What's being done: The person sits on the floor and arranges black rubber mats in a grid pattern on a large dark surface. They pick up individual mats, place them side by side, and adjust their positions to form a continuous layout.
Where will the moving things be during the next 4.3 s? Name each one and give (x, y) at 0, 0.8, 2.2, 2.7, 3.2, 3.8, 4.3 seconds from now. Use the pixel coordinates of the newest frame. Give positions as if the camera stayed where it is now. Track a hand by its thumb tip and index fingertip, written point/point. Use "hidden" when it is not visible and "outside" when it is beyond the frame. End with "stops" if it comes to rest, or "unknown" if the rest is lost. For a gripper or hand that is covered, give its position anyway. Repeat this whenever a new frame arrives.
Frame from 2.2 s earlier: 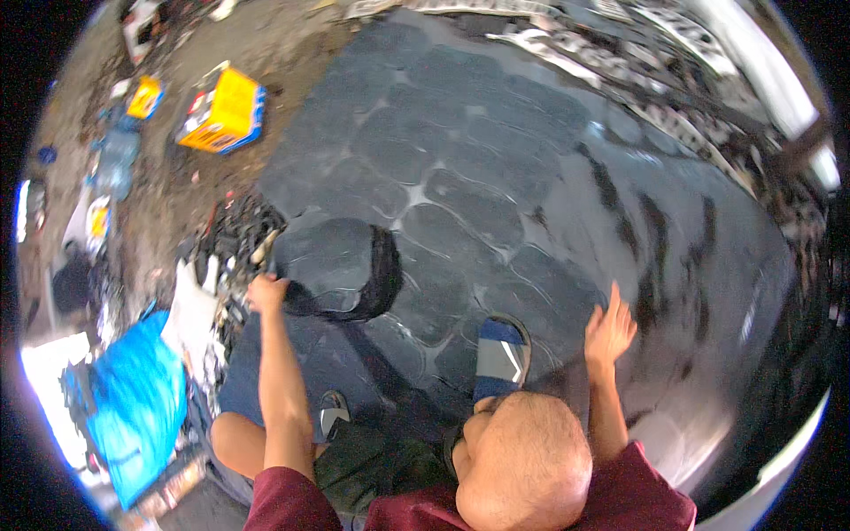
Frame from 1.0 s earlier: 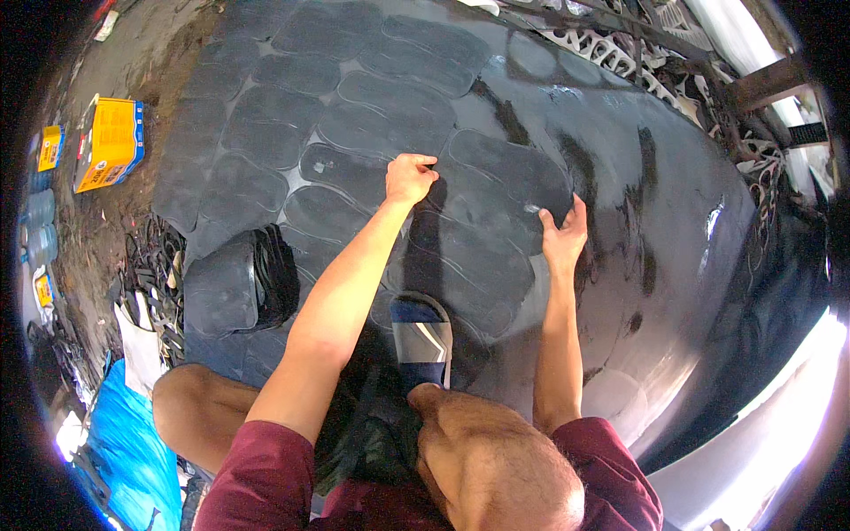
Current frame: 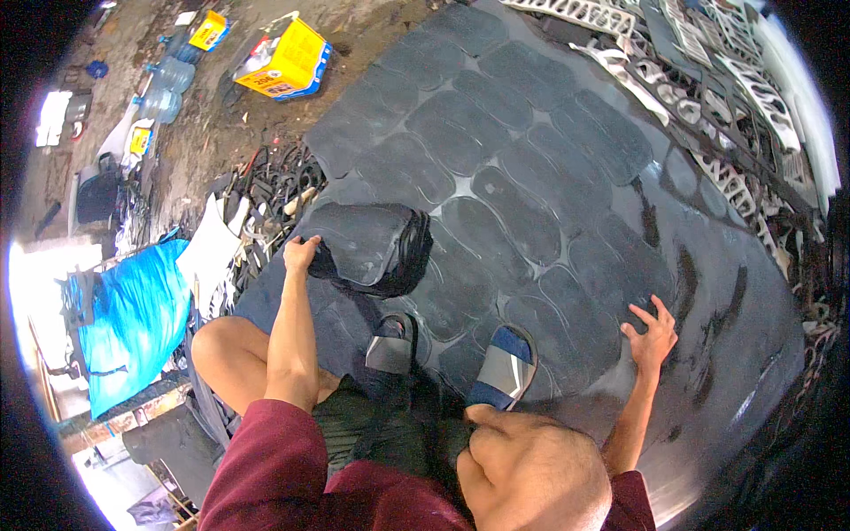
black rubber mat: (356, 242) (638, 254) (685, 243) (666, 226) hidden hidden hidden
stack of black rubber mats: (379, 259) (379, 259) (379, 259) (379, 259) (378, 249) (435, 363) (409, 435)
left hand: (310, 241)/(297, 240) (588, 227)/(585, 220) (620, 229)/(620, 207) (274, 224)/(270, 221) (342, 232)/(345, 240) (339, 270)/(378, 248) (403, 412)/(428, 371)
right hand: (621, 330)/(633, 305) (669, 284)/(680, 267) (636, 209)/(644, 188) (676, 234)/(696, 225) (421, 244)/(456, 247) (419, 447)/(450, 422) (346, 414)/(363, 402)

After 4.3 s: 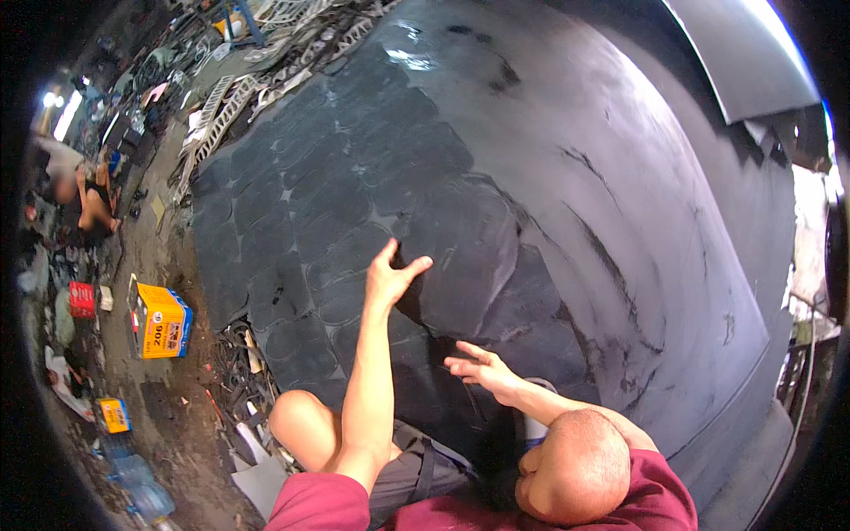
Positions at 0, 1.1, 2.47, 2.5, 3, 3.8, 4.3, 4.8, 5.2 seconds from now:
black rubber mat: hidden (615, 267) (699, 410) (694, 411) (657, 424) (665, 421) stops
black rubber mat: hidden hidden (531, 351) (531, 351) (531, 351) (519, 350) (553, 342) (664, 370) (645, 366)
left hand: (435, 261)/(400, 238) (543, 262)/(537, 255) (652, 414)/(659, 378) (647, 417)/(654, 384) (617, 423)/(624, 401) (486, 328)/(482, 304) (528, 407)/(543, 399) (593, 336)/(605, 360) (595, 380)/(594, 354)
right hand: (457, 362)/(458, 351) (674, 398)/(678, 388) (672, 438)/(683, 430) (668, 441)/(681, 434) (637, 449)/(652, 449) (657, 404)/(673, 392) (569, 398)/(575, 368) (688, 371)/(696, 354) (665, 358)/(673, 347)

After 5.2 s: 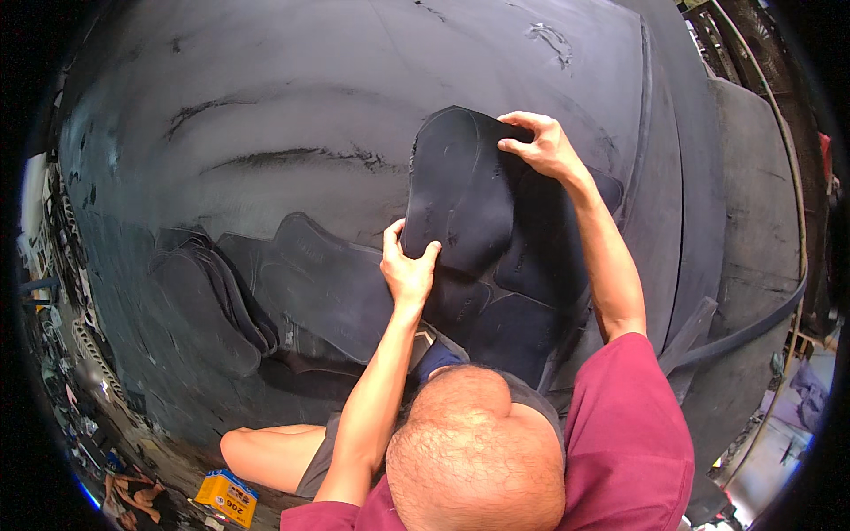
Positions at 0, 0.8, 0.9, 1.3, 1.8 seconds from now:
left hand: (434, 243)/(406, 221) (433, 244)/(398, 218) (414, 256)/(369, 232) (321, 323)/(293, 324) (304, 321)/(297, 308)
right hand: (501, 143)/(501, 120) (500, 149)/(503, 113) (494, 164)/(504, 115) (358, 243)/(333, 212) (407, 311)/(397, 309)

